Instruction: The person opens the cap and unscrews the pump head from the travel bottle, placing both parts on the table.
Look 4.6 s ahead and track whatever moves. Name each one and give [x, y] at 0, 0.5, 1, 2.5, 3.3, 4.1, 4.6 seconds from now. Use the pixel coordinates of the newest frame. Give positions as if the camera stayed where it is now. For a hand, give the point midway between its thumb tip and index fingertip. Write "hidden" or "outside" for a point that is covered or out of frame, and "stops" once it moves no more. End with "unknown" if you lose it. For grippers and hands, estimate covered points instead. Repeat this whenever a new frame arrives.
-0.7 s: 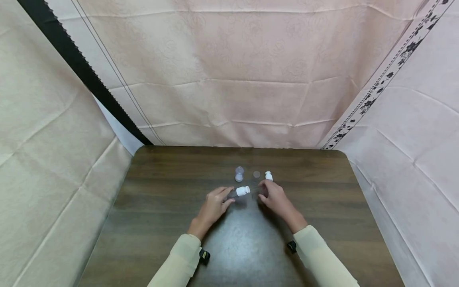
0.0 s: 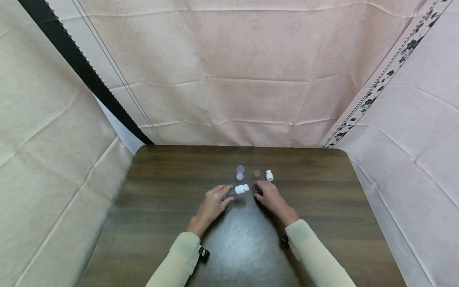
clear plastic travel bottle: [231, 192] [234, 193] [239, 194] [249, 195] stops
white pump head: [242, 189] [245, 191] [250, 192] [259, 194] stops
left hand: [231, 192] [234, 193] [238, 193] [247, 195] stops

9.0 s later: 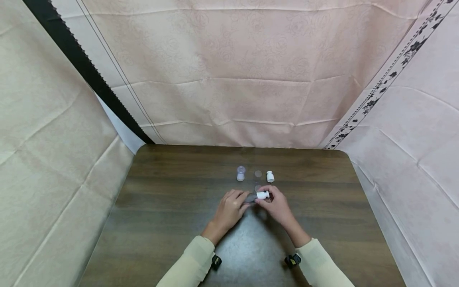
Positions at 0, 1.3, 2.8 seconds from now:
clear plastic travel bottle: [249, 199] [242, 195] [240, 193]
white pump head: [263, 195] [274, 191] [273, 193]
left hand: [248, 198] [240, 195] [238, 193]
right hand: [256, 196] [270, 190] [270, 192]

